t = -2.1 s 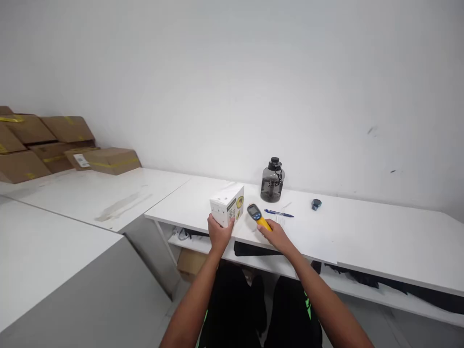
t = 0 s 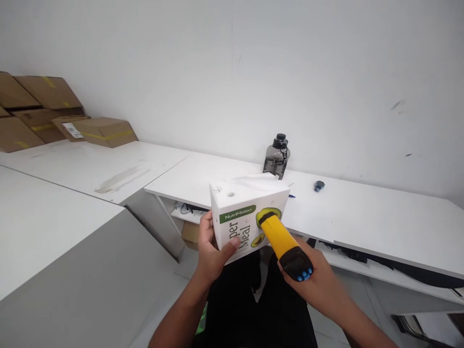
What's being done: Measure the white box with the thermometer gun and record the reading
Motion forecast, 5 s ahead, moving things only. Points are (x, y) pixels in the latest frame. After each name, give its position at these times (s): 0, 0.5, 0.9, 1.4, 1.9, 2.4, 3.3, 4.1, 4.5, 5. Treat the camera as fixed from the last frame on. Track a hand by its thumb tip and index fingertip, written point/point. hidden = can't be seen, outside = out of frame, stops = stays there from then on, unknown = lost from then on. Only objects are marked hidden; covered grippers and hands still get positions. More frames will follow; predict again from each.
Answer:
white box with avocado print: (247, 217) (242, 204) (233, 183) (235, 183) (235, 182) (235, 182) (236, 181) (234, 182) stops
yellow and black thermometer gun: (285, 246) (284, 236) (289, 231) (294, 226) (296, 227) (286, 225) (253, 199) stops
blue pen: (291, 196) (291, 196) (291, 196) (291, 196) (291, 196) (291, 196) (291, 196) (280, 189) (306, 190) (304, 187)
left hand: (237, 237)/(218, 211) (237, 224)/(216, 205) (238, 196)/(218, 189) (240, 197)/(219, 188) (240, 198)/(220, 189) (240, 198)/(220, 189) (242, 199)/(221, 189) (239, 198)/(218, 190) stops
right hand: (281, 263)/(275, 249) (275, 258)/(276, 238) unknown

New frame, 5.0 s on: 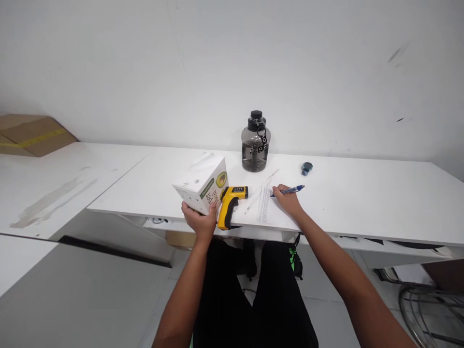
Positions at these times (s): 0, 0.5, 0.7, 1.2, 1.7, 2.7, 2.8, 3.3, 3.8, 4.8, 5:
blue pen: (289, 190) (286, 190) (287, 190) (286, 190) (287, 190) (288, 190) (288, 190) (292, 190) (279, 196) (262, 184) (260, 185)
right hand: (273, 187)/(280, 196) (272, 188)/(279, 197) (272, 188)/(280, 197) (273, 188)/(281, 196) (273, 187)/(281, 196) (274, 187)/(282, 196) (274, 187)/(281, 195) (277, 181)/(277, 189) (275, 189)/(271, 181) (275, 187)/(273, 179) (271, 186)/(268, 182)

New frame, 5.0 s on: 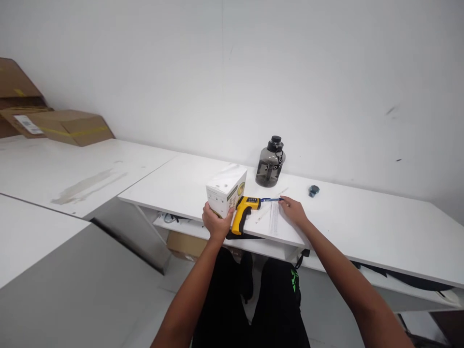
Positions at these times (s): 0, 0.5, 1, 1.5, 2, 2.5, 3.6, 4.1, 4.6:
white box with avocado print: (226, 190) (226, 190) (226, 190) (227, 192) (227, 190) (233, 242) (244, 258) (220, 198) (222, 189)
yellow and black thermometer gun: (244, 211) (244, 211) (244, 209) (247, 211) (259, 209) (290, 272) (292, 298) (292, 260) (282, 239)
left hand: (230, 208)/(208, 200) (232, 209)/(209, 200) (232, 209)/(209, 200) (231, 211)/(202, 198) (233, 208)/(208, 194) (225, 263)/(201, 231) (240, 302)/(207, 258) (227, 217)/(197, 203) (229, 208)/(203, 194)
right hand: (282, 202)/(279, 197) (281, 206)/(277, 202) (237, 212)/(247, 218) (240, 216)/(249, 214) (258, 211)/(257, 206) (278, 292)/(279, 280) (283, 322)/(283, 301) (279, 286)/(278, 273) (269, 252)/(271, 226)

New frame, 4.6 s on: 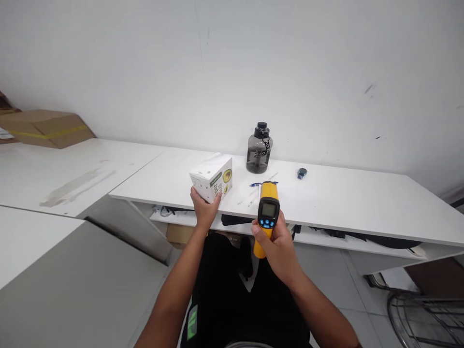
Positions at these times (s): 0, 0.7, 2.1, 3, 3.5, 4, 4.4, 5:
yellow and black thermometer gun: (267, 214) (235, 188) (232, 192) stops
blue pen: (262, 184) (262, 184) (285, 186) (279, 184) (279, 184) (279, 184) (279, 184) (285, 184)
right hand: (255, 224)/(256, 203) (230, 200)/(239, 182) (271, 181)/(268, 188) (268, 185)/(274, 192) (268, 186)/(275, 192) (268, 185)/(275, 192) (269, 185)/(276, 191) (272, 180)/(273, 189)

